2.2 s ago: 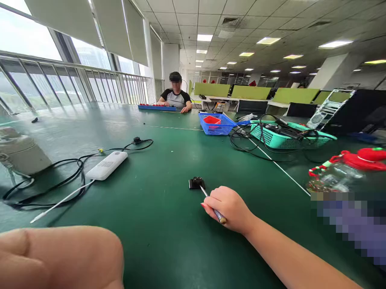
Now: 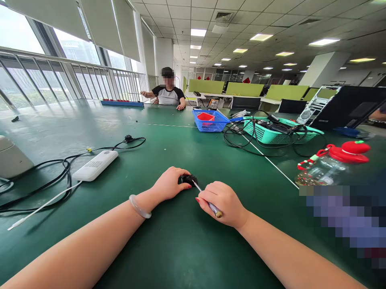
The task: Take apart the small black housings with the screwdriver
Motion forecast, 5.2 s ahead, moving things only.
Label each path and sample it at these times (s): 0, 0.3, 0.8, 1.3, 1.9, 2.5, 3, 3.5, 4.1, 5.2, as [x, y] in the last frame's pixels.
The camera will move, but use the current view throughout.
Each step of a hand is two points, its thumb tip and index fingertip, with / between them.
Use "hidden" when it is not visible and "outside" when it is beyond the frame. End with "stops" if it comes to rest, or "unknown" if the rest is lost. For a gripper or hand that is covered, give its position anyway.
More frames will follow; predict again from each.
screwdriver with clear handle: [209, 202] [209, 202] [203, 203] [210, 202] [209, 207] [208, 205] [207, 205] [208, 202] [211, 205] [215, 198]
right hand: [200, 196]/[203, 203] [201, 196]/[203, 202] [196, 198]/[205, 206] [200, 196]/[204, 204] [198, 200]/[204, 207] [198, 199]/[202, 206] [198, 199]/[202, 206] [200, 196]/[204, 204] [201, 196]/[208, 207] [207, 190]/[209, 202]

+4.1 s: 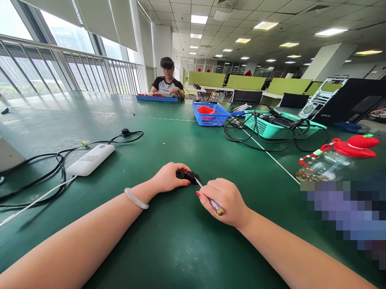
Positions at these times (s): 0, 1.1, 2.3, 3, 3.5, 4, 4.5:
screwdriver with clear handle: [210, 200] [215, 193] [212, 196] [210, 200] [213, 198] [208, 199] [215, 185]
right hand: [201, 191]/[207, 202] [206, 185]/[209, 197] [200, 190]/[205, 199] [200, 195]/[205, 203] [203, 191]/[206, 201] [197, 193]/[203, 201] [205, 181]/[207, 188]

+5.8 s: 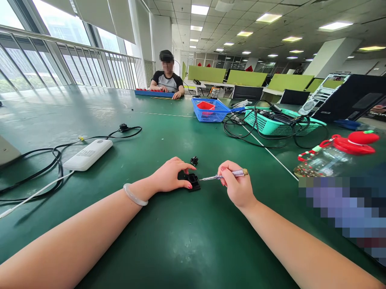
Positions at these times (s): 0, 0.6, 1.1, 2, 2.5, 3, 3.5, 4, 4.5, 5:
screwdriver with clear handle: [226, 175] [218, 177] [211, 187] [206, 196] [219, 173] [217, 176] [218, 163] [216, 166] [213, 169] [219, 161]
small black housing: [191, 181] [190, 178] [189, 175] [189, 176] [190, 176] [190, 173] [189, 175] [189, 174] [184, 172] [189, 181]
small black and metal insert: [194, 161] [194, 161] [194, 161] [194, 161] [194, 161] [194, 161] [194, 161] [194, 161] [192, 167] [194, 183]
left hand: [193, 188]/[196, 171] [192, 187]/[194, 172] [194, 190]/[193, 169] [196, 187]/[192, 170] [196, 189]/[192, 171] [194, 181]/[193, 168] [182, 164]/[182, 164] [195, 182]/[196, 166] [190, 178]/[190, 169] [198, 188]/[203, 177]
right hand: [221, 167]/[220, 178] [211, 172]/[212, 181] [204, 183]/[206, 190] [200, 194]/[201, 198] [214, 166]/[212, 176] [210, 172]/[211, 180] [213, 164]/[212, 163] [212, 166]/[210, 166] [211, 168]/[208, 170] [219, 158]/[216, 161]

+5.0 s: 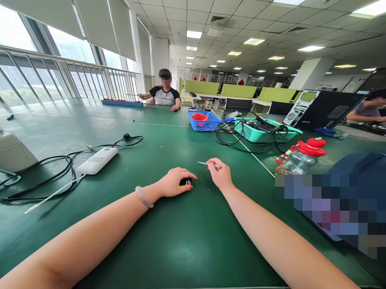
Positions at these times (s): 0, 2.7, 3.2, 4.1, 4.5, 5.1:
screwdriver with clear handle: [210, 165] [212, 165] [212, 166] [211, 166] [211, 165] [202, 169]
small black housing: [185, 181] hidden [67, 204] hidden hidden hidden
small black housing: hidden hidden hidden [68, 200] [71, 202] [178, 175]
right hand: [210, 161]/[207, 165] [210, 163]/[208, 167] [210, 164]/[208, 167] [209, 164]/[207, 168] [209, 164]/[207, 167] [200, 170]/[197, 169]

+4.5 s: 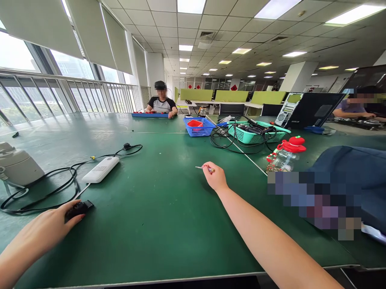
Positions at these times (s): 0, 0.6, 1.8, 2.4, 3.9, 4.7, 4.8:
screwdriver with clear handle: [206, 168] [198, 171] [198, 192] [193, 199] [207, 174] [206, 178] [206, 177]
small black housing: [78, 210] [176, 178] [184, 177] stops
left hand: [80, 207]/[77, 201] [177, 181]/[177, 175] [188, 182]/[189, 175] [187, 182]/[189, 175] [187, 185]/[191, 174] stops
right hand: [204, 166]/[202, 170] [196, 172]/[193, 171] [195, 190]/[195, 194] [190, 198]/[193, 200] [203, 170]/[202, 178] [200, 173]/[200, 182] [201, 171]/[200, 181]

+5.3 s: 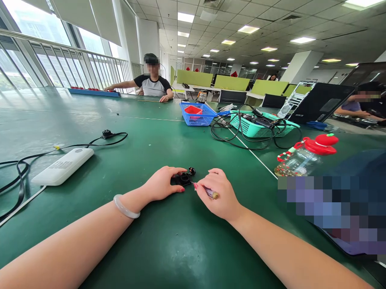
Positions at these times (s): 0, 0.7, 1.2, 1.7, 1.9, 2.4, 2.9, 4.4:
screwdriver with clear handle: [206, 190] [215, 179] [215, 176] [216, 174] [214, 175] [215, 174] [206, 180] [219, 171]
left hand: [184, 189]/[188, 172] [185, 189]/[190, 173] [180, 175]/[187, 164] [177, 173]/[181, 172] [186, 181]/[189, 172] [186, 186]/[189, 178] [186, 185]/[189, 178] [186, 185]/[190, 174]
right hand: [198, 185]/[200, 196] [211, 170]/[205, 183] [211, 170]/[205, 178] [213, 164]/[207, 175] [211, 166]/[206, 177] [211, 167]/[205, 176] [201, 174]/[198, 184] [216, 163]/[211, 175]

